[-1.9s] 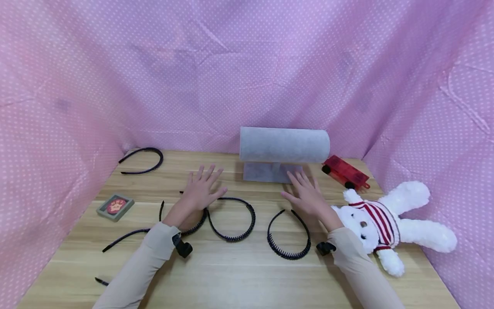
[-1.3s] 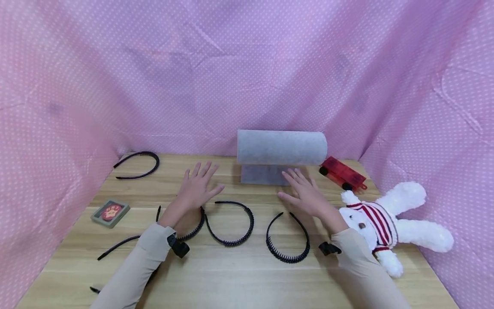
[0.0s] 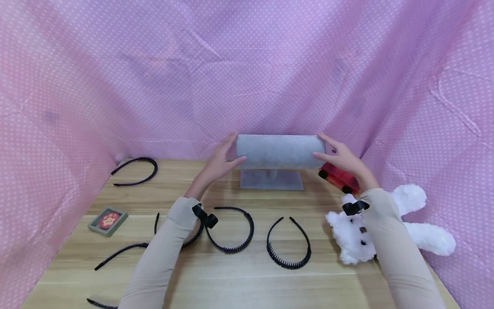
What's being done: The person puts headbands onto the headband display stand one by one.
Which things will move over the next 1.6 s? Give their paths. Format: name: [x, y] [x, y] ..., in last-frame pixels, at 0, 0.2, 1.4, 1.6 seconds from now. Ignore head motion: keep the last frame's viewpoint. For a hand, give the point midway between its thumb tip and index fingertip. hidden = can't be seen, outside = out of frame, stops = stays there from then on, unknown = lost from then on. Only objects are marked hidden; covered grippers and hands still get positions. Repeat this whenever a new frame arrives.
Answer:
gray headband display stand: [279, 155] [279, 156] [265, 154] [253, 155]
left hand: [240, 144] [239, 145] [225, 144] [213, 144]
right hand: [316, 144] [316, 144] [301, 143] [289, 143]

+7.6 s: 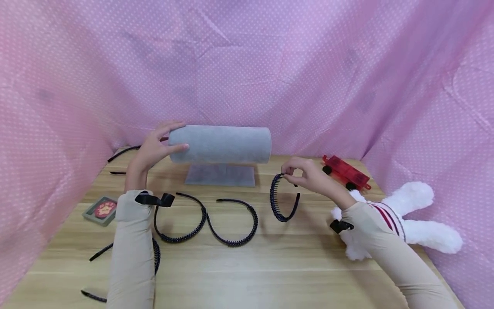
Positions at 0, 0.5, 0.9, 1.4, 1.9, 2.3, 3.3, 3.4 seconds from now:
black toothed headband: [274, 194] [278, 172] [277, 153] [276, 144] [266, 144] stops
right hand: [283, 176] [288, 154] [287, 138] [281, 132] [272, 133] [269, 132] stops

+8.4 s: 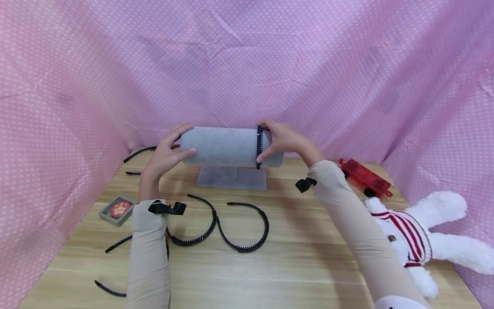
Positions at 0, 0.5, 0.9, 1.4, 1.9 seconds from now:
black toothed headband: [259, 145] [239, 144] [230, 144] [228, 144] [234, 144]
right hand: [255, 142] [234, 140] [224, 140] [222, 138] [227, 142]

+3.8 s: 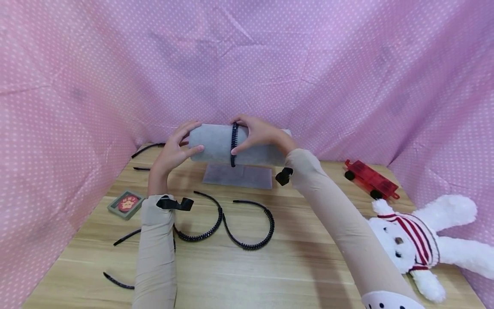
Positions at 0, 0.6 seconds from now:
black toothed headband: [234, 142] [212, 141]
right hand: [228, 137] [205, 136]

